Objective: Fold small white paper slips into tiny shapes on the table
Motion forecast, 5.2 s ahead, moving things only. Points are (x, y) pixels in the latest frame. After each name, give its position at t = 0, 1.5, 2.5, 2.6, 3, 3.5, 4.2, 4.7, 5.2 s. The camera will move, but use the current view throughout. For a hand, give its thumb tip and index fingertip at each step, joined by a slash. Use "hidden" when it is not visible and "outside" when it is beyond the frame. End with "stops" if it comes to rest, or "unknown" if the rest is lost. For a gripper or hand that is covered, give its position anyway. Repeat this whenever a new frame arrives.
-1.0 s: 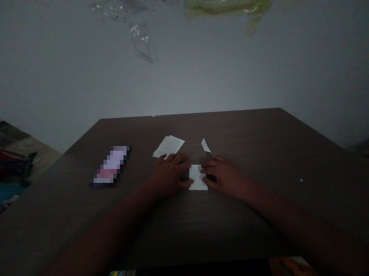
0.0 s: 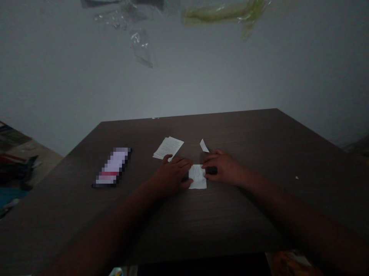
left hand: (188, 180)/(195, 171) (187, 184)/(197, 178) (192, 186)/(200, 178) (191, 186)/(199, 178) (191, 187)/(199, 178) (192, 186)/(199, 178) (191, 186)/(199, 178) (192, 187)/(200, 179) (189, 182)/(197, 179)
right hand: (205, 176)/(200, 171) (203, 171)/(199, 169) (205, 165)/(202, 161) (205, 164)/(203, 161) (205, 167)/(204, 163) (205, 171)/(205, 166) (206, 185)/(207, 179) (203, 167)/(207, 168) (206, 165)/(203, 167)

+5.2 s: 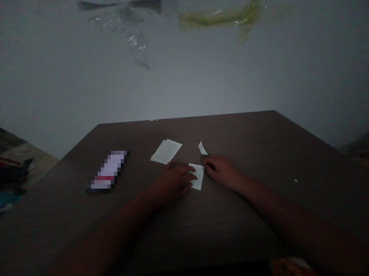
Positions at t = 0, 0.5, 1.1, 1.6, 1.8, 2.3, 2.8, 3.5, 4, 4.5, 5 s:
small white paper slip: (195, 176) (196, 172) (196, 174) (195, 174) (195, 174) (195, 168) (195, 168) (196, 168) (196, 170) (194, 173) (194, 172)
left hand: (188, 185)/(196, 182) (185, 184)/(195, 181) (183, 183)/(196, 180) (184, 180)/(190, 178) (184, 179)/(190, 178) (186, 182)/(189, 182) (190, 189)/(196, 183) (188, 188)/(196, 184) (190, 187)/(189, 185) (186, 183)/(189, 179) (188, 183)/(190, 181)
right hand: (205, 167)/(202, 170) (202, 167)/(203, 170) (201, 173)/(198, 178) (201, 176)/(195, 179) (200, 177)/(194, 180) (204, 170)/(196, 161) (199, 178)/(199, 176) (203, 166)/(206, 165) (207, 160)/(206, 161) (198, 183)/(193, 176) (198, 177)/(196, 178)

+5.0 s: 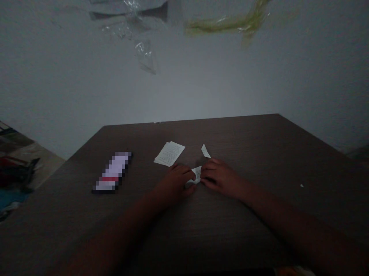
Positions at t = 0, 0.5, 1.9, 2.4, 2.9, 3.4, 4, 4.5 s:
left hand: (190, 185)/(193, 183) (188, 183)/(193, 184) (190, 180)/(196, 180) (179, 173)/(183, 172) (188, 178)/(193, 182) (189, 176)/(192, 179) (189, 174)/(191, 177) (192, 173)/(193, 177)
right hand: (200, 179)/(199, 181) (197, 180)/(198, 183) (195, 178)/(196, 183) (200, 170)/(198, 172) (199, 177)/(194, 177) (207, 168)/(206, 171) (200, 173)/(198, 175) (203, 170)/(202, 173)

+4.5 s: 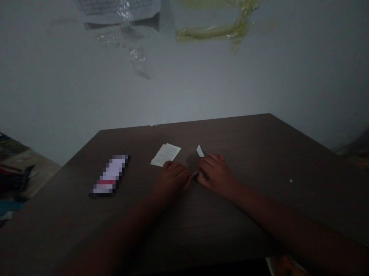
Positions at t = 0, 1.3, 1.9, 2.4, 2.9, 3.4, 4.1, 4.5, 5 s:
left hand: (188, 174)/(190, 178) (184, 176)/(187, 178) (181, 174)/(187, 176) (183, 182)/(188, 186) (190, 192)/(196, 188) (182, 177)/(187, 182) (184, 184)/(189, 186) (185, 181)/(191, 182) (184, 184)/(192, 182)
right hand: (199, 170)/(199, 173) (195, 176)/(192, 179) (197, 172)/(193, 173) (203, 176)/(197, 177) (199, 175)/(196, 180) (198, 179)/(197, 181) (195, 181)/(196, 183) (197, 184)/(196, 186) (198, 185)/(193, 185)

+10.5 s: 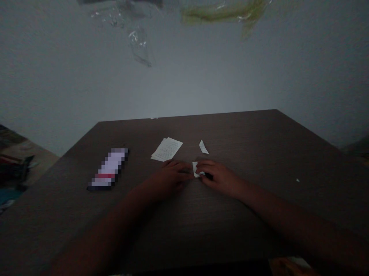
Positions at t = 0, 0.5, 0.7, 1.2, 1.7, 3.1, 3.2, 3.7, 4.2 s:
left hand: (180, 182)/(193, 180) (180, 182)/(192, 181) (180, 180)/(192, 177) (181, 180)/(192, 177) (184, 181)/(193, 178) (188, 177)/(194, 178) (189, 176)/(194, 178) stops

